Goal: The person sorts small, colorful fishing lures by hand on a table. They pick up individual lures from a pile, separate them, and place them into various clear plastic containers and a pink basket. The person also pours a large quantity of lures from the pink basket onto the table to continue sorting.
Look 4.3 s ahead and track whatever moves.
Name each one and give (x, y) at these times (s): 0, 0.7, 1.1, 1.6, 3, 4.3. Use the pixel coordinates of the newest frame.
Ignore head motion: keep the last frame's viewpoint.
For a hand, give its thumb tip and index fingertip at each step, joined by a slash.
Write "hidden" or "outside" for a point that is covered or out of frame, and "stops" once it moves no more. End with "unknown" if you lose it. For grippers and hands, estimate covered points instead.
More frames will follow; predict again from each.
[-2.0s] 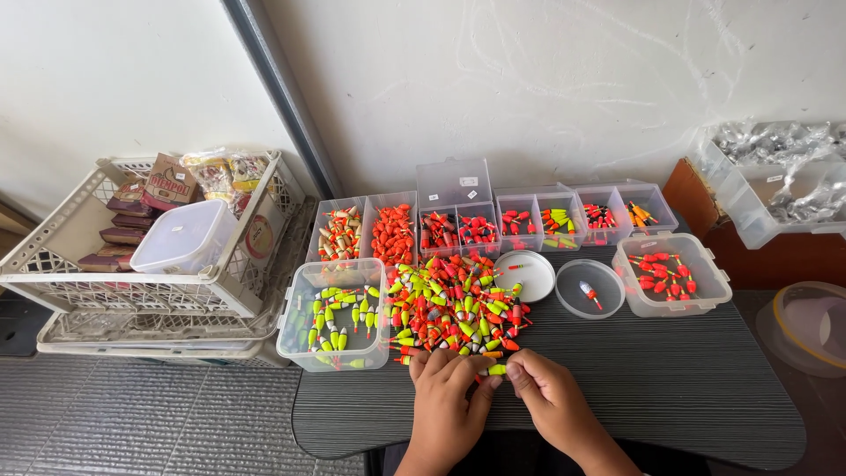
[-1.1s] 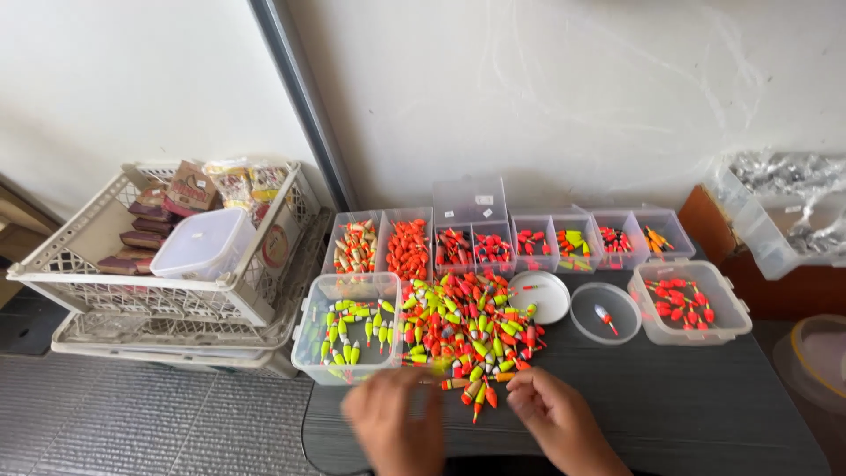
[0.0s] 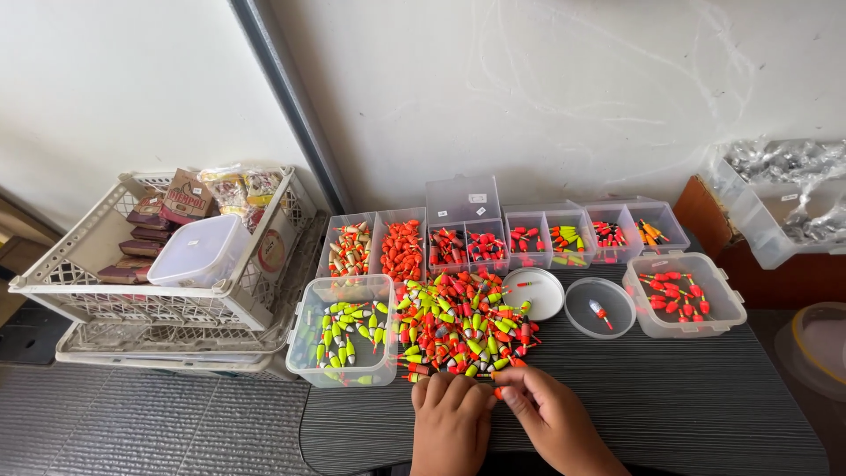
red-orange fishing float: (500, 393) (497, 396) (495, 397) (493, 399) (492, 401) (497, 412)
left hand: (490, 399)/(487, 396) (485, 403)/(479, 404) (485, 404)/(477, 407) (484, 406)/(474, 414) (481, 409)/(471, 417) (489, 413)/(479, 424)
right hand: (504, 392)/(500, 380) (496, 409)/(498, 385) (495, 408)/(494, 386) (495, 409)/(495, 388) (495, 410)/(493, 393) (499, 402)/(522, 427)

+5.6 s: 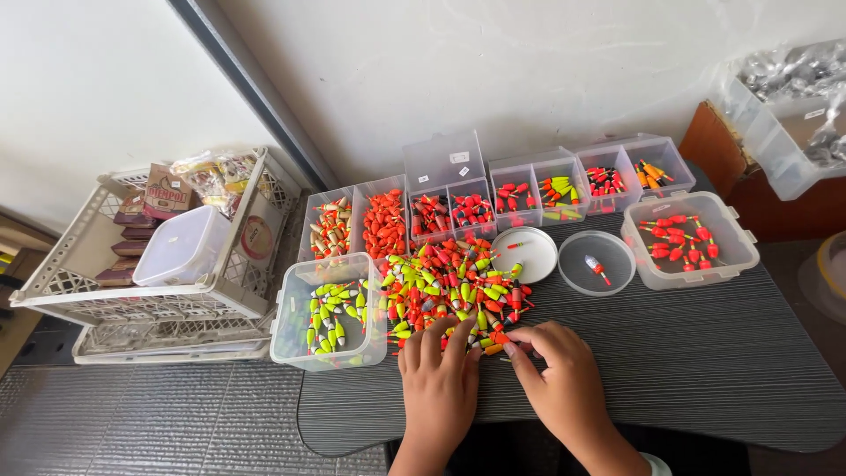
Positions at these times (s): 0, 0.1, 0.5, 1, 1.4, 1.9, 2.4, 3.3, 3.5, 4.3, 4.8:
red-orange fishing float: (496, 348) (492, 347) (503, 358) (504, 360) (494, 358) (495, 360) stops
left hand: (475, 350)/(471, 322) (472, 350)/(474, 332) (486, 361)/(488, 359) (488, 365)/(487, 365) (478, 363)/(477, 365) (481, 364)/(481, 365) (483, 365)/(481, 371) (481, 363)/(480, 370) (478, 360)/(478, 368) (484, 364)/(479, 376) (481, 363)/(478, 375)
right hand: (508, 346)/(509, 336) (504, 352)/(502, 341) (496, 363)/(503, 359) (495, 365)/(502, 362) (496, 368)/(493, 350) (495, 370)/(490, 349) (492, 373)/(491, 352) (487, 374)/(493, 358) (492, 372)/(490, 354) (492, 370)/(501, 379) (491, 370)/(497, 372)

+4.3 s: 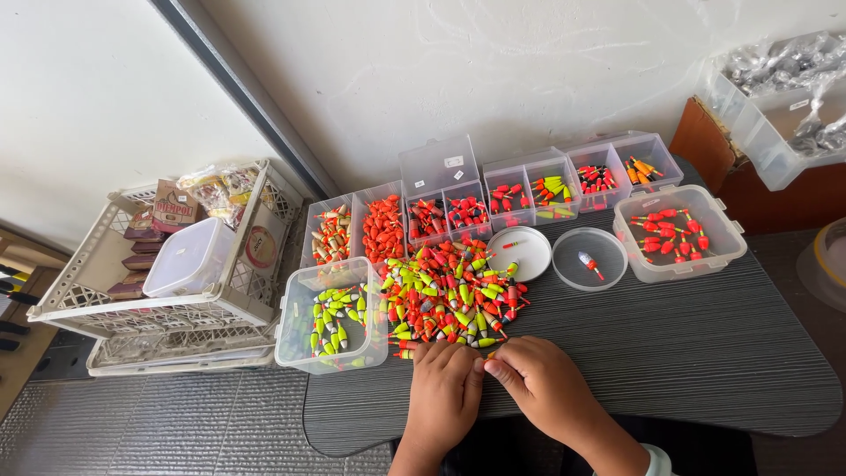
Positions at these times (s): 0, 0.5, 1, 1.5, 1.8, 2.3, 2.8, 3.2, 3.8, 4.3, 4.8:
red-orange fishing float: (490, 358) (488, 360) (495, 365) (342, 218) hidden hidden hidden hidden hidden hidden hidden
slim orange and black fishing float: hidden hidden hidden (499, 359) (498, 357) (491, 362) (487, 359) (485, 358) (480, 358) stops
left hand: (479, 358)/(476, 371) (477, 358)/(474, 370) (483, 362)/(480, 369) (362, 237)/(362, 243) (436, 293)/(433, 270) (473, 361)/(472, 365) (472, 362)/(471, 364) (470, 362)/(468, 366) (464, 359)/(464, 367) stops
right hand: (487, 364)/(498, 373) (486, 364)/(494, 367) (503, 349)/(523, 380) (501, 366)/(491, 348) (496, 367)/(495, 353) (483, 366)/(485, 359) (485, 370)/(488, 347) (486, 366)/(490, 345) (491, 362)/(493, 351) (494, 358)/(495, 355) (490, 361)/(489, 351)

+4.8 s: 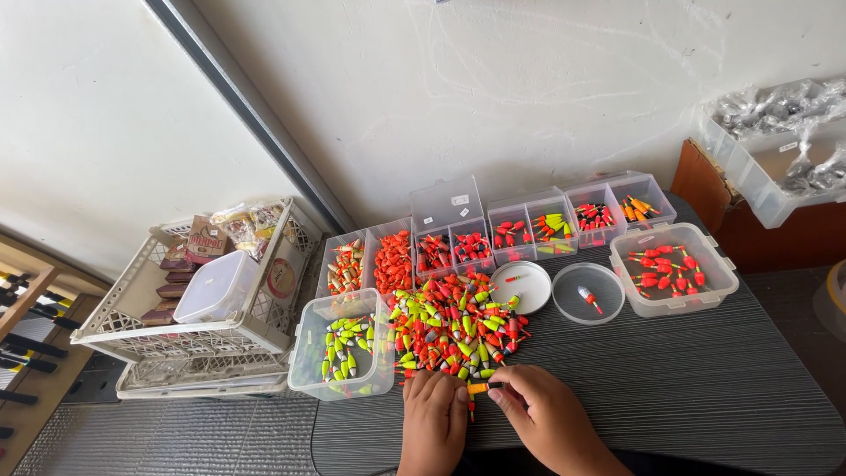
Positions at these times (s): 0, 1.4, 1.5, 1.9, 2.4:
right hand: (492, 392)/(491, 382) (496, 386)/(507, 400) (492, 391)/(499, 383) (495, 389)/(514, 407) (492, 390)/(502, 397)

